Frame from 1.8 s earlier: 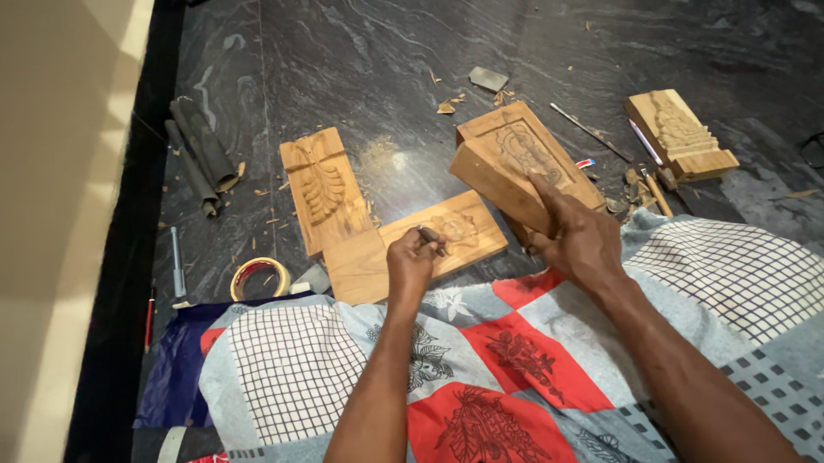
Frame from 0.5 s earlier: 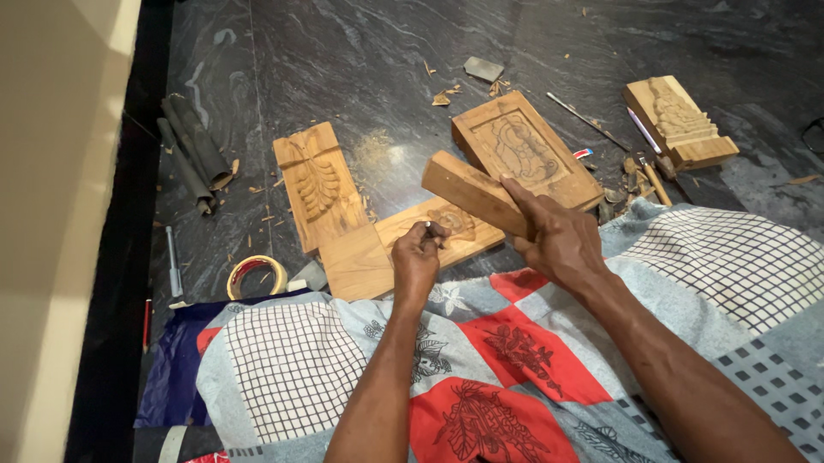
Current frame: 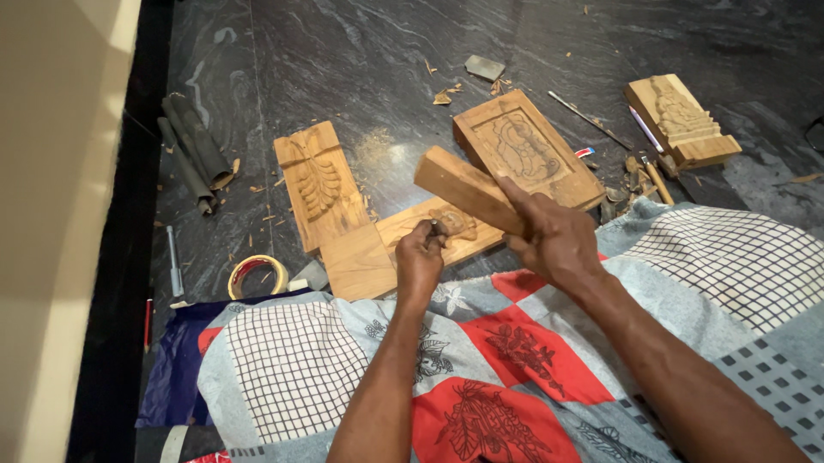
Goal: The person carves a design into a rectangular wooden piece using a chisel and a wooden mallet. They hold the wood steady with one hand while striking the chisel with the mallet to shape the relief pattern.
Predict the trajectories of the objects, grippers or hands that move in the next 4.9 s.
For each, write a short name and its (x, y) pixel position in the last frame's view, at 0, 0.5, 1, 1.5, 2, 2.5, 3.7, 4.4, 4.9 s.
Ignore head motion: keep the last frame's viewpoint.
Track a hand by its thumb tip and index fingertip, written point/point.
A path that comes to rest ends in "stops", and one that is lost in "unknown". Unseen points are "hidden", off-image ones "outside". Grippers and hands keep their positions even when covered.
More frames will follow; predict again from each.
wooden block mallet: (469, 190) (453, 215) (460, 200) (479, 184) (465, 192) (439, 194) (468, 178) (457, 190) (479, 198)
small metal chisel: (434, 230) (434, 234) (435, 231) (425, 227) (433, 228) (434, 226) (437, 229) (442, 230) (451, 231)
right hand: (510, 239)/(500, 179) (499, 242)/(472, 198) (504, 237)/(484, 187) (518, 235)/(511, 170) (509, 241)/(496, 178) (488, 231)/(468, 186) (504, 231)/(504, 165) (502, 236)/(488, 178) (519, 238)/(500, 188)

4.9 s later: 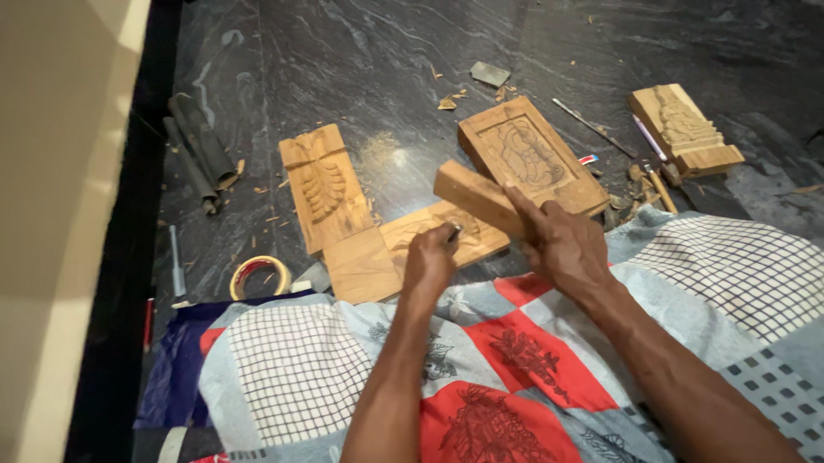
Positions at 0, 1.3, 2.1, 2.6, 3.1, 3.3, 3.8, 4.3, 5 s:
wooden block mallet: (484, 201) (465, 207) (474, 188) (451, 215) (487, 173) (474, 179) (465, 211) (482, 187) (465, 188)
small metal chisel: (455, 233) (447, 230) (435, 230) (435, 237) (431, 231) (441, 232) (448, 237) (427, 232) (437, 232)
right hand: (524, 241)/(506, 191) (510, 241)/(485, 195) (517, 238)/(508, 178) (500, 244)/(474, 200) (517, 231)/(524, 165) (503, 234)/(515, 169) (513, 243)/(488, 199) (519, 237)/(515, 176) (501, 239)/(499, 179)

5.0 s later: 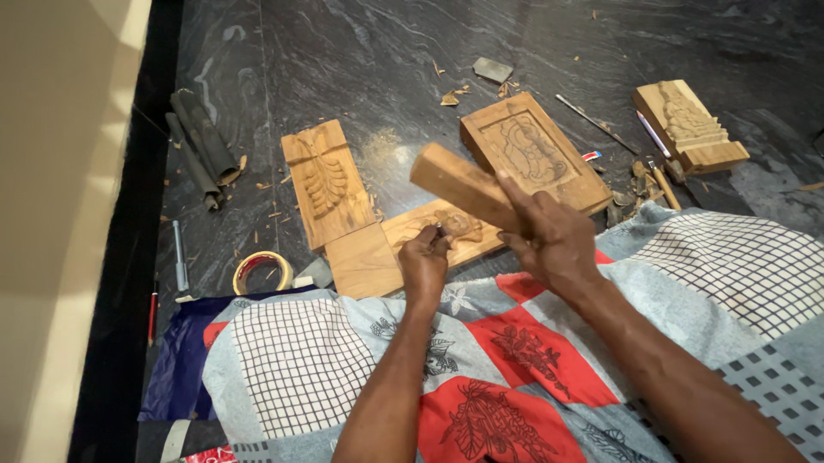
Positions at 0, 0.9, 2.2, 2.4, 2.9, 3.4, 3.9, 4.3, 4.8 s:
wooden block mallet: (466, 188) (489, 192) (462, 212) (460, 211) (524, 232) (522, 210) (452, 215) (514, 214) (543, 219)
small metal chisel: (439, 231) (422, 232) hidden hidden hidden hidden (392, 268) (396, 273) (408, 253)
long wooden plank with carved figure: (417, 244) (417, 244) (417, 244) (417, 244) (417, 244) (417, 244) (430, 258) (442, 261) (442, 261)
left hand: (449, 238)/(446, 235) (433, 234)/(433, 236) (494, 343)/(492, 341) (462, 339)/(461, 341) (519, 346)/(515, 350) (439, 273)/(449, 272) (406, 269)/(406, 265) (406, 271)/(401, 267) (416, 258)/(420, 251)
right hand: (503, 238)/(500, 178) (516, 239)/(528, 184) (492, 242)/(499, 195) (483, 249)/(495, 194) (542, 267)/(551, 247) (525, 262)/(553, 239) (472, 254)/(490, 231) (528, 270)/(538, 245) (534, 273)/(539, 259)

